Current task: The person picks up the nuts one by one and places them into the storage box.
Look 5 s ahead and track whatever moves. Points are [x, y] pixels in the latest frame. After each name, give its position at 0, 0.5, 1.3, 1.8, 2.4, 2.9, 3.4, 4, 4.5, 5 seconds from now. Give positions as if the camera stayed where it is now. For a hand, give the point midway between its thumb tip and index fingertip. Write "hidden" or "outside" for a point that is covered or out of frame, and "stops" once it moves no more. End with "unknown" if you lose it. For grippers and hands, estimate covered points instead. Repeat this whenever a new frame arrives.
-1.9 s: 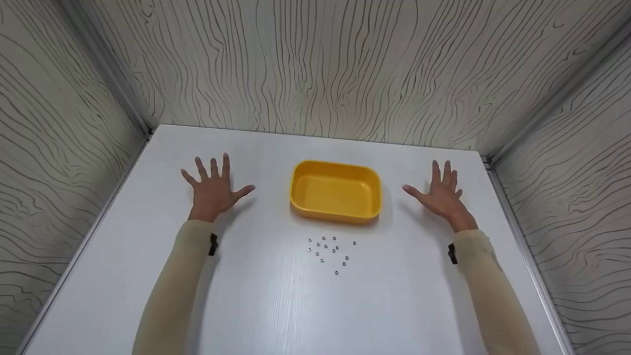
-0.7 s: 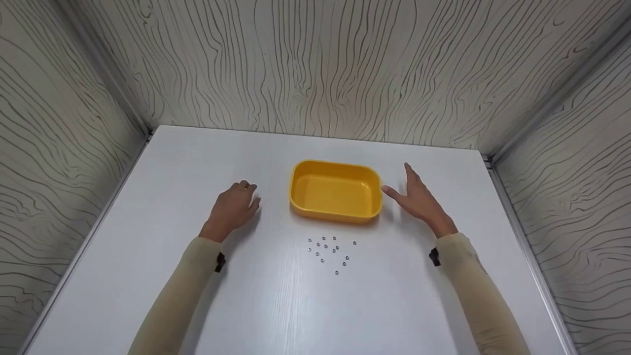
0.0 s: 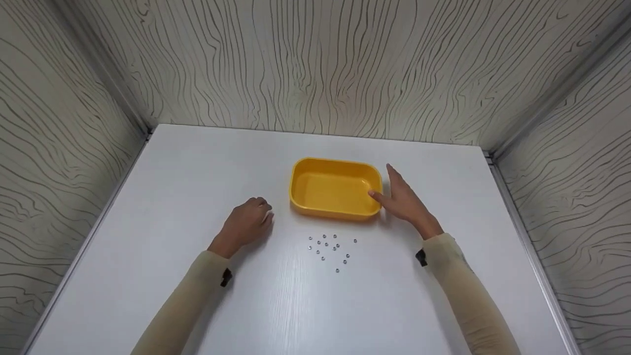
left hand: [278, 220] [291, 228] [310, 243] [316, 246] [315, 248] [313, 248] [313, 248] [313, 246] [324, 240] [325, 228]

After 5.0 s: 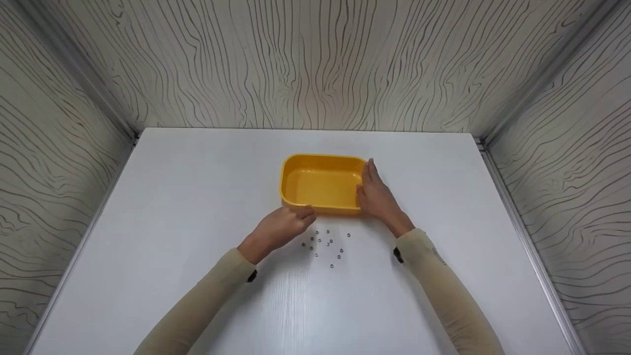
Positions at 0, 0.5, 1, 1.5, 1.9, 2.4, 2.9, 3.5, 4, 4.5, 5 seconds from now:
small silver nut: hidden hidden hidden hidden hidden [317, 171] [319, 172] [319, 170] [316, 173] [316, 174] [326, 188]
left hand: [317, 224] [320, 215] [323, 204] [325, 192] [327, 182] [325, 178] stops

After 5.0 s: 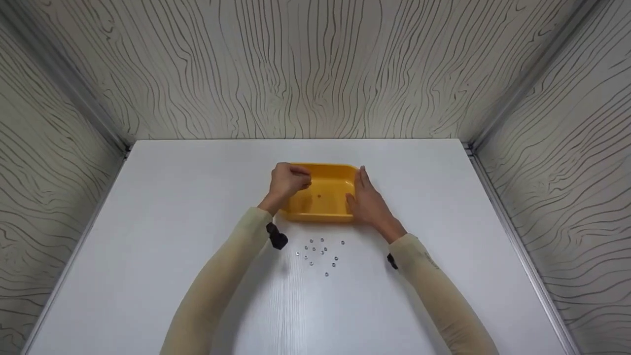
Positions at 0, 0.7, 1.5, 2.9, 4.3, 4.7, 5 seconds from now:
left hand: [318, 184] [323, 196] [322, 229] [305, 264] [301, 267] [299, 263] [300, 256]

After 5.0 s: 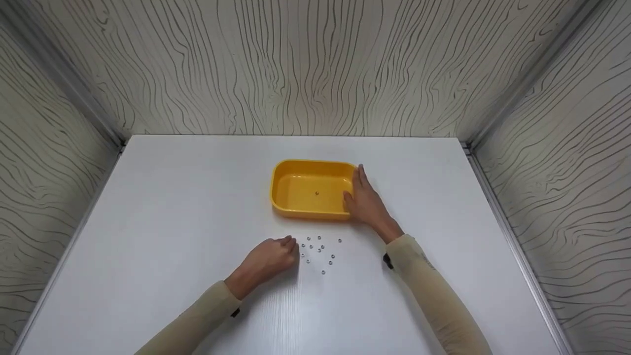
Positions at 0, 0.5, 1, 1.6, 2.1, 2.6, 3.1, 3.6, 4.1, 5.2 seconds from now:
small silver nut: hidden hidden hidden hidden hidden [310, 205] [311, 193] [311, 187] [308, 183] [320, 182]
left hand: [297, 254] [301, 249] [312, 245] [315, 228] [318, 219] [319, 213] [316, 200] [316, 189] [312, 186] [314, 211]

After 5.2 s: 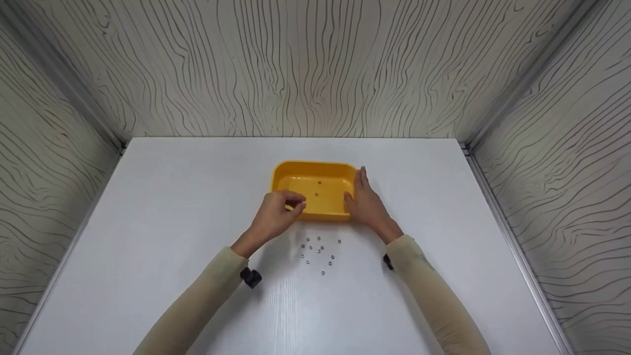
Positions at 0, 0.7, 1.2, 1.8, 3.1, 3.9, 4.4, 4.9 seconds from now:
left hand: [314, 212] [313, 248] [312, 265] [307, 269] [304, 268] [306, 268] stops

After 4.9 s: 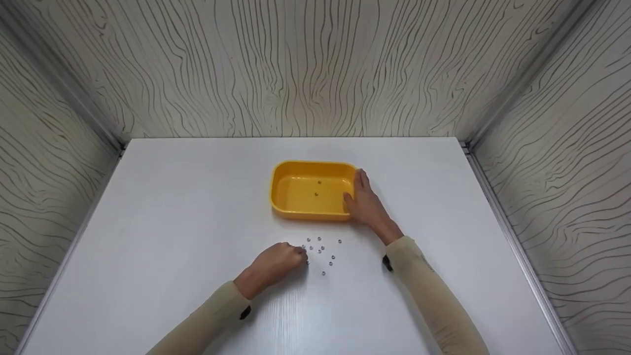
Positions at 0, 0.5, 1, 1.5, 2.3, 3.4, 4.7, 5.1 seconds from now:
small silver nut: hidden hidden [309, 231] [309, 222] [311, 203] [303, 183] [301, 208] [301, 208]
left hand: [308, 265] [315, 262] [315, 244] [315, 228] [316, 209] [308, 188] [306, 189] [309, 200]

